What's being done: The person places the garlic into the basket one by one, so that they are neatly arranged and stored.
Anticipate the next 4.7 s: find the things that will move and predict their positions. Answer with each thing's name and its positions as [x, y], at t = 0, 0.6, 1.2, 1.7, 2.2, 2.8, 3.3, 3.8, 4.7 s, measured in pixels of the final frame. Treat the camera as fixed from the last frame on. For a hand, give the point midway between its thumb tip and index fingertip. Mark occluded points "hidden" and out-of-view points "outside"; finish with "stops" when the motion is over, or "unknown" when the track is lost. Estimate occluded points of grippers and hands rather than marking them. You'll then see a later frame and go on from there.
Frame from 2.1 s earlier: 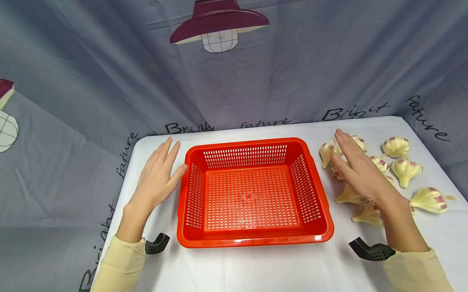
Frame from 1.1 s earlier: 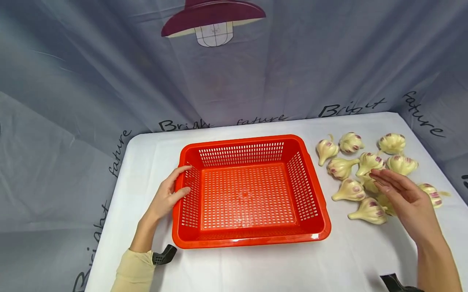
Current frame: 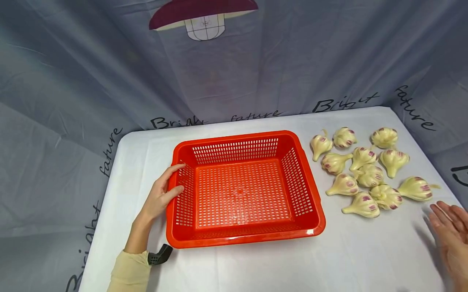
garlic bulb with purple streaks: [416, 189] [416, 189] [416, 189] [415, 188] [413, 188] [419, 172] [394, 160] [355, 150] [280, 144]
right hand: [448, 211] [438, 193] [423, 188] [418, 183] [415, 184] [423, 171] [399, 160] [358, 152] [284, 148]

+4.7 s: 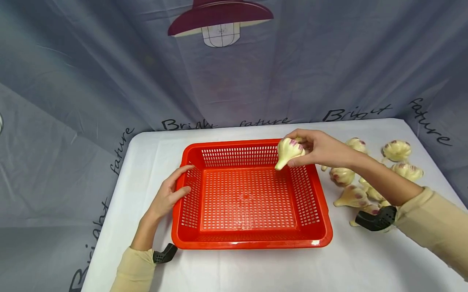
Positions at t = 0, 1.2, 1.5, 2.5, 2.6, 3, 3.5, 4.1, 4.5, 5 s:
garlic bulb with purple streaks: [289, 151] [214, 176] [210, 178] stops
right hand: [292, 154] [219, 181] [215, 181] [211, 178] [211, 174] [227, 162] [260, 162] [299, 170] [343, 172] [397, 186]

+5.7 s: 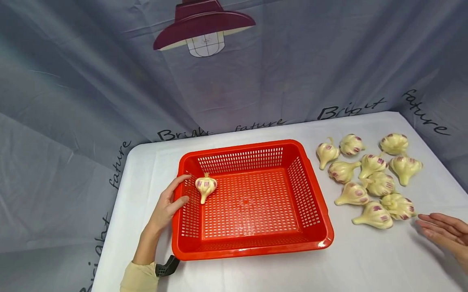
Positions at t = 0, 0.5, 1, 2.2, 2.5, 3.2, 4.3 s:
garlic bulb with purple streaks: [399, 206] [399, 206] [399, 206] [398, 205] [400, 206] [409, 200] [351, 165]
right hand: [434, 220] [434, 216] [414, 203] [393, 202] [397, 201] [404, 196] [349, 169]

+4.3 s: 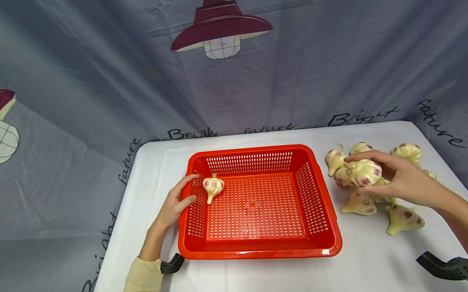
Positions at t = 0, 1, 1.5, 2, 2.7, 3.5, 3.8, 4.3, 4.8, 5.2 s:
garlic bulb with purple streaks: [364, 173] [283, 175] [249, 175] [237, 182] [231, 184] [236, 185] [240, 182] stops
right hand: [360, 176] [281, 182] [250, 182] [239, 190] [234, 191] [236, 190] [237, 186] [249, 172] [278, 171] [303, 171]

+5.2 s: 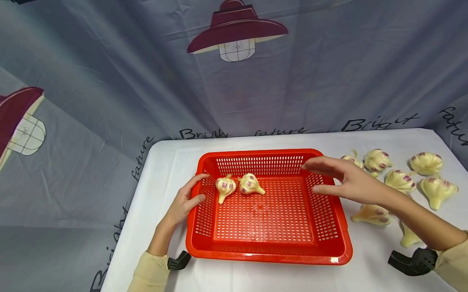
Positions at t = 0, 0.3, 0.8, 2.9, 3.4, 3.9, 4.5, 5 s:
garlic bulb with purple streaks: [410, 234] [410, 234] [410, 234] [410, 234] [421, 230] [419, 228] [432, 219] [404, 203]
right hand: [314, 177] [333, 180] [379, 196] unknown

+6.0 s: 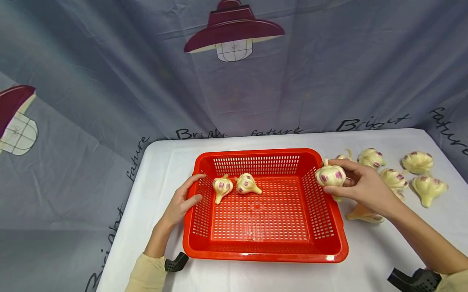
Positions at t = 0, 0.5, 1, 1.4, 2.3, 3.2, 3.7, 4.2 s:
garlic bulb with purple streaks: [331, 176] [305, 170] [280, 170] [271, 173] [255, 182] [257, 182] [258, 180] [261, 181]
right hand: [333, 176] [306, 170] [281, 172] [272, 176] [260, 184] [261, 184] [257, 180] [268, 180]

